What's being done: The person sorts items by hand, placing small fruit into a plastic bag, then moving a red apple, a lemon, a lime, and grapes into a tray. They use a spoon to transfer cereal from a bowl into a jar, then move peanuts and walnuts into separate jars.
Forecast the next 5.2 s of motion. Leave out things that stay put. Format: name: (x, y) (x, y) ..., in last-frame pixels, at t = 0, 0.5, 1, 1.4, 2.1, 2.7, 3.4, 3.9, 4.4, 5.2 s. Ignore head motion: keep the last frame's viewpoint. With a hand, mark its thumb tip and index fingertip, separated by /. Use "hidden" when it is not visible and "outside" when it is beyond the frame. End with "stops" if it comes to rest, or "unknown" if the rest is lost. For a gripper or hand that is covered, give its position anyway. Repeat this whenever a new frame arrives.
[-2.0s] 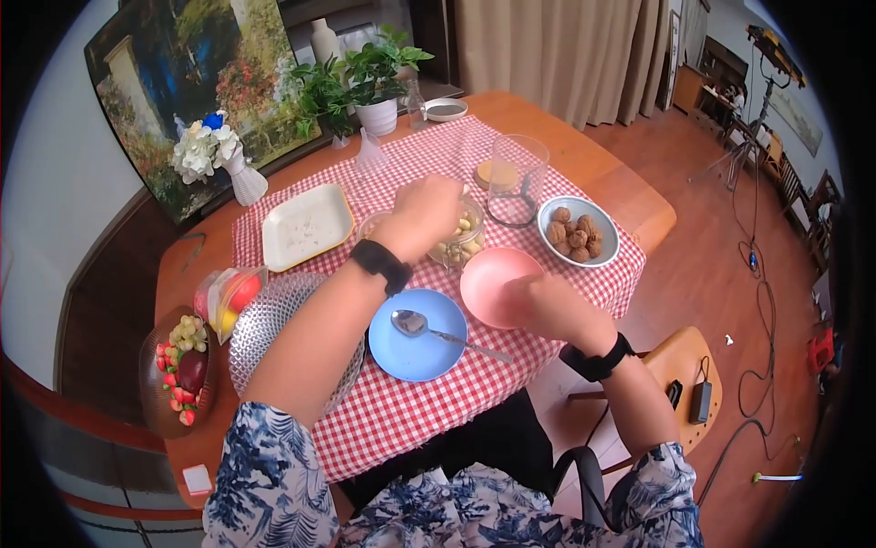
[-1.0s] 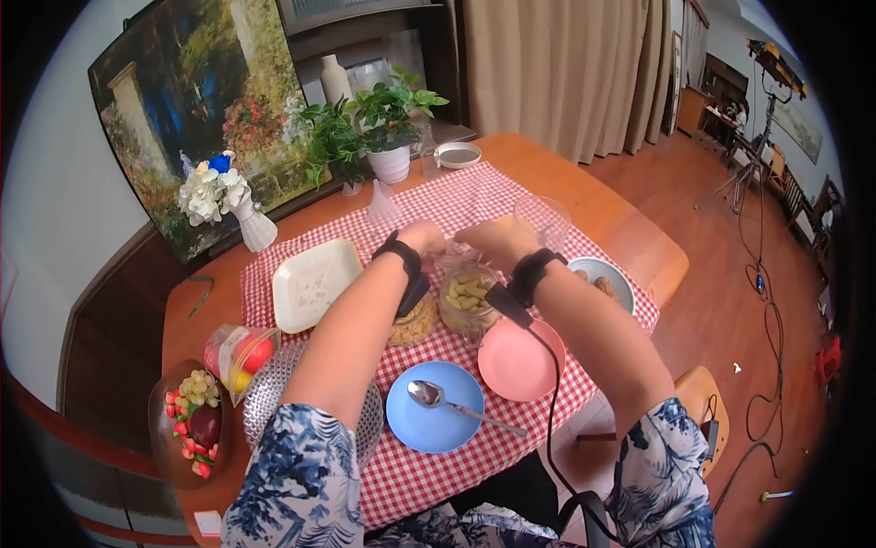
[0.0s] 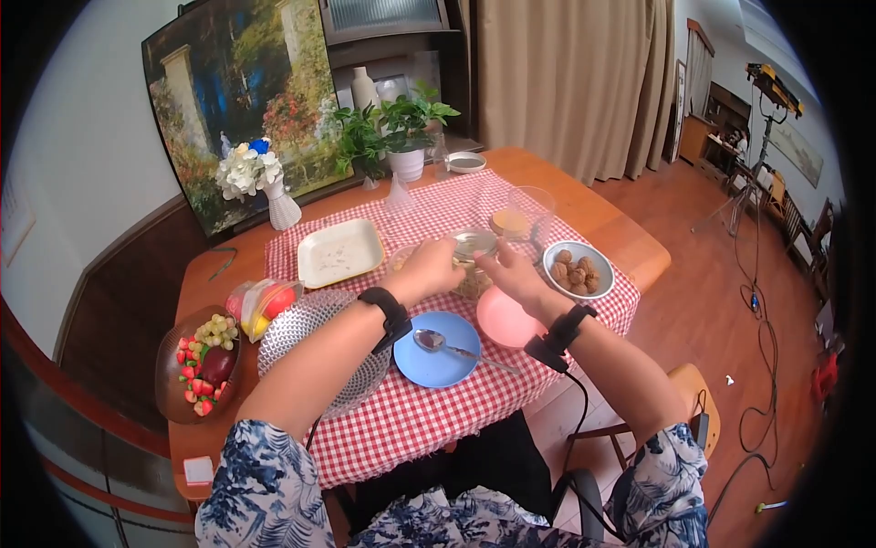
left hand: (461, 269)/(456, 247) (473, 266)/(459, 216) (543, 232)/(526, 176) (541, 218)/(520, 186) (533, 223)/(511, 200) (525, 222)/(515, 202) (528, 220)/(520, 200) (531, 222)/(519, 190) (529, 219)/(511, 195) (541, 192)/(538, 188)
right hand: (477, 254)/(487, 244) (552, 254)/(556, 242) (585, 284)/(575, 269) (582, 274)/(578, 265) (580, 249)/(573, 241) (525, 231)/(522, 228) (540, 233)/(528, 234) (575, 242)/(569, 236) (566, 271)/(562, 263) (576, 248)/(582, 245)

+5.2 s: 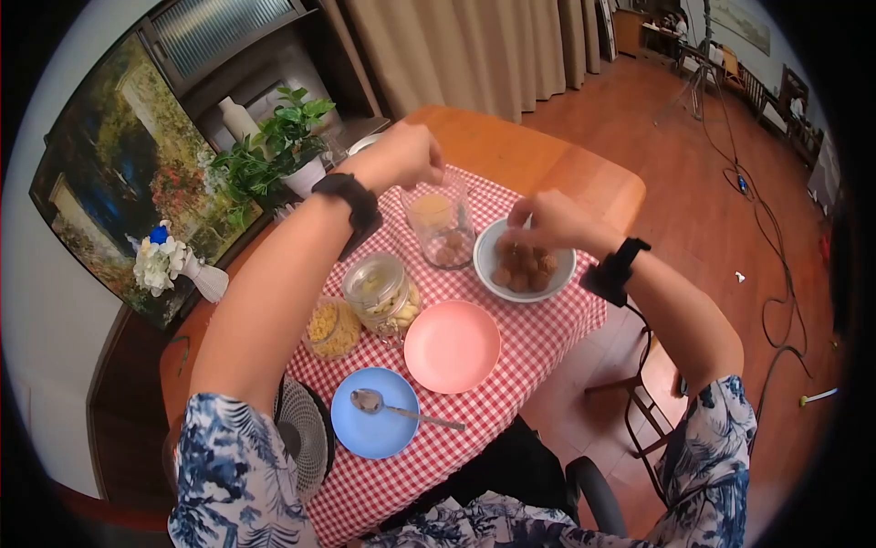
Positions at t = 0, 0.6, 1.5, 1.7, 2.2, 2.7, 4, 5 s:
brown walnut: hidden hidden (484, 157) (460, 151) hidden hidden hidden hidden
left hand: (438, 180)/(435, 174) (454, 231)/(463, 238) (488, 173)/(491, 148) (462, 168)/(464, 153) (443, 222)/(449, 226) (454, 236)/(459, 240) (429, 232)/(428, 168) (419, 236)/(421, 171)
right hand: (509, 239)/(519, 227) (504, 253)/(511, 243) (493, 146)/(489, 161) (489, 147)/(480, 171) (522, 253)/(514, 246) (517, 262)/(503, 255) (506, 261)/(505, 251) (443, 223)/(449, 210)

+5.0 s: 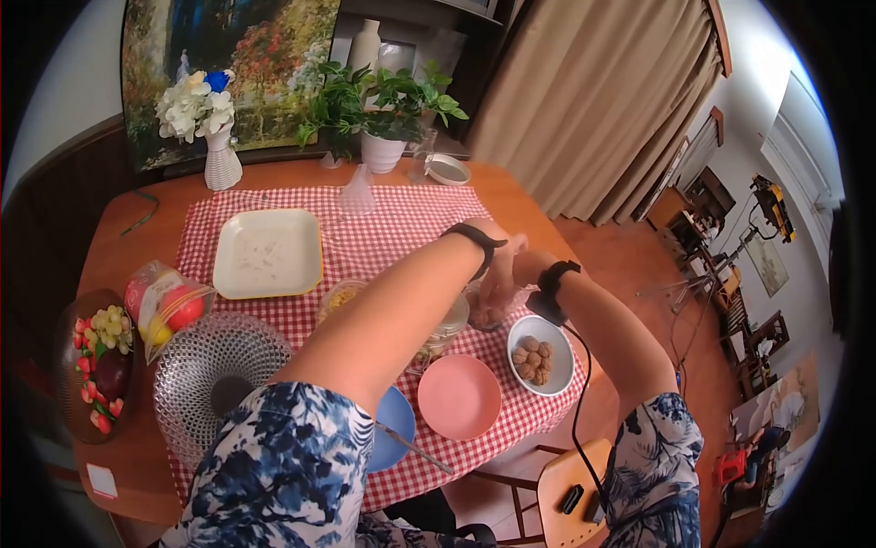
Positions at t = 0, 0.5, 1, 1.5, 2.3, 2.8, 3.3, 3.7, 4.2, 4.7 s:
right hand: (505, 293)/(509, 283) (544, 267)/(540, 262) (528, 351)/(526, 338) (515, 279)/(505, 272) (503, 293)/(509, 278) (550, 335)/(546, 329) (534, 351)/(529, 335) (533, 266)/(524, 252) (518, 280)/(513, 277) (547, 342)/(544, 335)

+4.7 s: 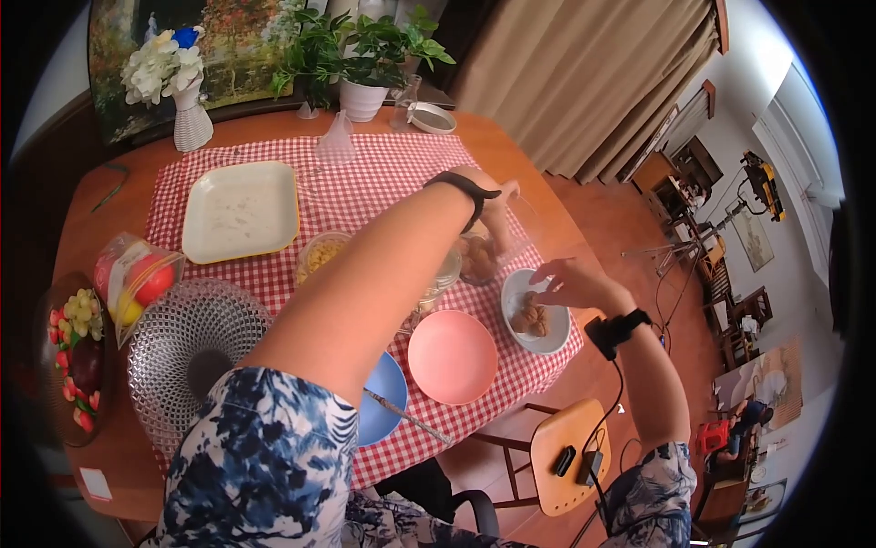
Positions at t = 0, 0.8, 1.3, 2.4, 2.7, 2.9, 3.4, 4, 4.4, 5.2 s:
brown walnut: hidden hidden hidden hidden hidden hidden (533, 327) (533, 327) (533, 327) (540, 206)
right hand: (544, 298)/(540, 290) (518, 232)/(502, 229) (540, 219)/(534, 215) (501, 233)/(493, 223) (526, 207)/(522, 199) (554, 277)/(550, 273) (553, 260)/(550, 249) (504, 232)/(497, 225) (517, 209)/(514, 204) (530, 217)/(523, 203)

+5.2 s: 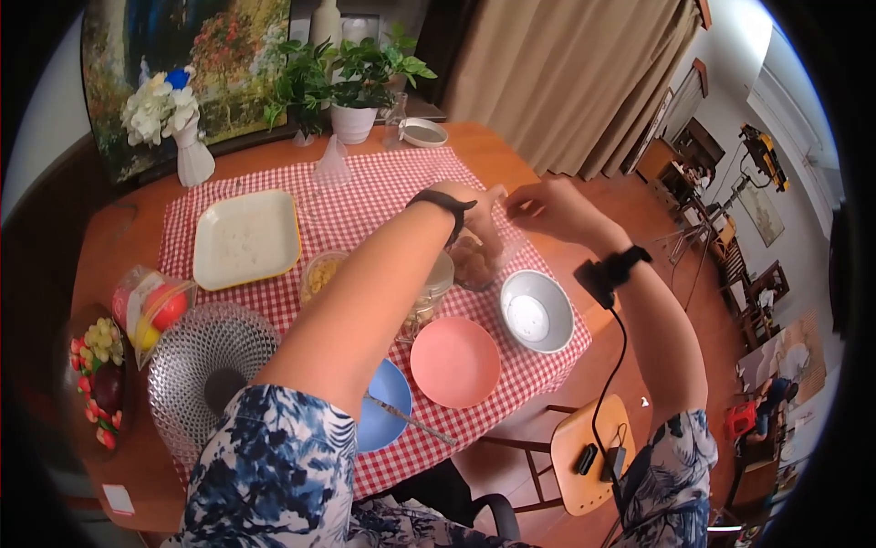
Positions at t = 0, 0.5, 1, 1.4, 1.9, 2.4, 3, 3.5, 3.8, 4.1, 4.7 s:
round wooden lid: hidden hidden (477, 226) (477, 226) (478, 221) (535, 193) (517, 216) (510, 215) (505, 214) (503, 224) (503, 224)
left hand: (492, 254)/(496, 197) (499, 258)/(502, 195) (507, 251)/(496, 189) (451, 204)/(442, 210) (464, 190)/(454, 207) (512, 207)/(514, 176) (500, 239)/(508, 201) (498, 241)/(508, 206) (486, 259)/(499, 205) (445, 331)/(483, 257) (100, 387)/(87, 359)
right hand: (519, 219)/(512, 206) (502, 244)/(491, 239) (536, 176)/(530, 183) (510, 203)/(502, 217) (487, 216)/(479, 219) (535, 220)/(543, 201) (522, 241)/(526, 216) (516, 244)/(519, 216) (516, 248)/(518, 214) (516, 265)/(522, 217) (155, 366)/(154, 341)

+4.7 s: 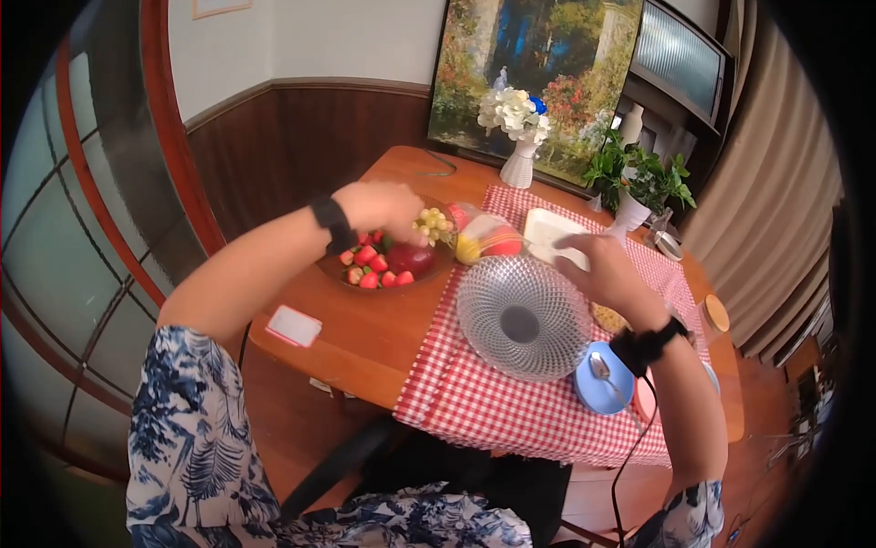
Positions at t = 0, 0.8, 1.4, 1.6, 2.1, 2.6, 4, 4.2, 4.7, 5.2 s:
dark red apple: (411, 255) (496, 260) (517, 329) (516, 325) (540, 328) (538, 329) (540, 327) (540, 327) (539, 330) (533, 328)
green lime: (385, 242) (385, 242) (385, 242) (397, 238) (396, 243) (474, 276) (517, 309) stops
bunch of green grapes: (433, 225) (433, 225) (433, 225) (433, 225) (433, 225) hidden (424, 205) (440, 174) (565, 231) (551, 260)
left hand: (421, 246)/(408, 220) (489, 288)/(494, 239) (419, 240)/(410, 217) (410, 251)/(397, 223) (398, 258)/(396, 230) (479, 289)/(482, 254) (421, 167)/(412, 167) (445, 133)/(431, 138) (570, 184)/(562, 188) (557, 227)/(545, 225)
right hand: (560, 263)/(562, 250) (497, 259)/(503, 250) (527, 330)/(536, 319) (525, 333)/(533, 315) (544, 350)/(545, 321) (539, 347)/(547, 319) (549, 336)/(552, 321) (549, 336)/(553, 320) (542, 338)/(552, 317) (531, 330)/(543, 317)

